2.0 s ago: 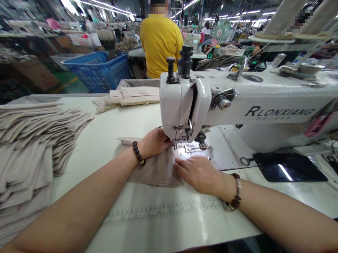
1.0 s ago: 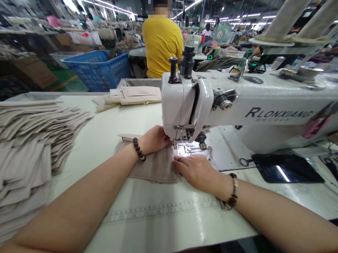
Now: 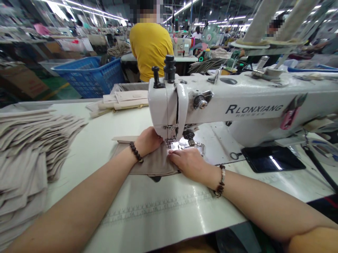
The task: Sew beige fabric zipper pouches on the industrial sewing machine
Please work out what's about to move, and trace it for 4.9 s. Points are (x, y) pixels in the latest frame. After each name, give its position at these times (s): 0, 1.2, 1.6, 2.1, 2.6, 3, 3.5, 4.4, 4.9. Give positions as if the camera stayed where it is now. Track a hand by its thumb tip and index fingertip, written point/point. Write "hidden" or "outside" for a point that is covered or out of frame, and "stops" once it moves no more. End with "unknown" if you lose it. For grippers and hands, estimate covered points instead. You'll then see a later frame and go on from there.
beige fabric zipper pouch: (151, 161) (137, 154) (138, 153) (140, 149) (140, 150) (140, 150) (139, 150) (139, 136) (139, 134)
left hand: (162, 135)/(165, 134) (172, 165)/(175, 163) (174, 170)/(173, 170) (172, 164)/(173, 162) (172, 166)/(172, 165) (171, 167)/(173, 165) (170, 168)/(172, 167) (164, 152)/(170, 151) (162, 151)/(169, 149)
right hand: (173, 160)/(171, 160) (175, 179)/(175, 173) (175, 181)/(180, 177) (176, 172)/(180, 169) (176, 167)/(177, 165) (176, 168)/(179, 169) (177, 170)/(179, 170) (176, 163)/(176, 163) (177, 163)/(177, 163)

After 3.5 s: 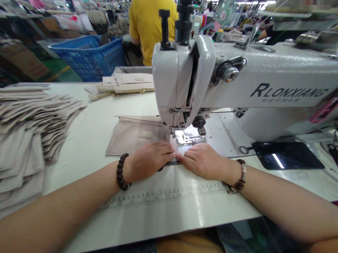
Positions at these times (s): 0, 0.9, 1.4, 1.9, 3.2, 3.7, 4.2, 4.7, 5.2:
beige fabric zipper pouch: (140, 137) (141, 122) (141, 120) hidden (152, 168) (140, 167) (141, 161) (137, 163) (153, 193)
left hand: (173, 158)/(176, 157) (167, 141)/(174, 140) (165, 140)/(173, 138) unknown
right hand: (181, 160)/(182, 160) (180, 153)/(180, 152) (180, 153)/(180, 153) (181, 154)/(180, 152) (186, 234)/(178, 204) (175, 174)/(176, 153) (167, 218)/(162, 184) (175, 185)/(174, 158) (179, 222)/(187, 192)

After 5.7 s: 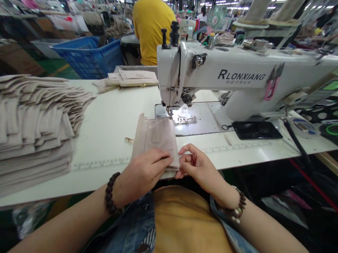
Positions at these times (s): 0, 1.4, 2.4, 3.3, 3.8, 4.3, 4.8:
beige fabric zipper pouch: (155, 143) (154, 140) (154, 125) (152, 107) (151, 104) (149, 113) (146, 126)
left hand: (166, 164)/(173, 161) (171, 165)/(174, 166) (168, 143)/(169, 146) (166, 120)/(169, 122) (166, 119)/(169, 120) unknown
right hand: (178, 165)/(180, 155) (183, 169)/(180, 172) (177, 146)/(176, 148) (173, 129)/(172, 130) (173, 128)/(172, 130) (173, 127)/(174, 130) (177, 133)/(177, 129)

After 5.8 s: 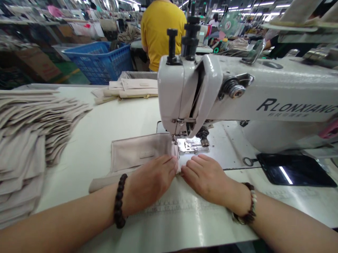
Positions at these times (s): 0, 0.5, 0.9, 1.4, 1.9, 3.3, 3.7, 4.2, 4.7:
beige fabric zipper pouch: (143, 157) (143, 144) (143, 139) (142, 141) (141, 135) (142, 133) (133, 132) (115, 143) hidden
left hand: (172, 171)/(179, 165) (172, 155)/(178, 152) (168, 155)/(176, 151) (163, 158)/(174, 153) (165, 153)/(175, 149) (164, 153)/(174, 150) (161, 150)/(167, 147) (148, 155)/(145, 162) (131, 105)/(137, 72)
right hand: (184, 172)/(187, 177) (183, 155)/(187, 158) (186, 158)/(195, 164) (179, 167)/(179, 157) (179, 166)/(179, 150) (179, 162)/(180, 152) (183, 158)/(181, 153) (186, 156)/(186, 159) (187, 157)/(188, 159)

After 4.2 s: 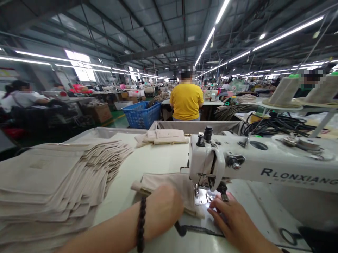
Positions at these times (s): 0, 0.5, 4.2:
beige fabric zipper pouch: (168, 188) (167, 137) (173, 147)
beige fabric zipper pouch: (40, 167) (40, 167) (175, 229)
left hand: (177, 202)/(174, 210) (171, 159)/(178, 140) unknown

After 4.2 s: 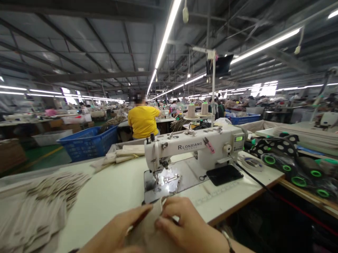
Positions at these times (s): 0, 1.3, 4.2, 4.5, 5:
beige fabric zipper pouch: (148, 232) outside (138, 207) (137, 206) (134, 214)
left hand: (147, 240)/(155, 205) (146, 206)/(146, 212) (155, 187)/(154, 190) (154, 187)/(152, 191) (151, 187)/(150, 194)
right hand: (158, 224)/(161, 234) (157, 219)/(170, 236) (177, 195)/(171, 193) (164, 203)/(163, 203) (161, 208)/(163, 210)

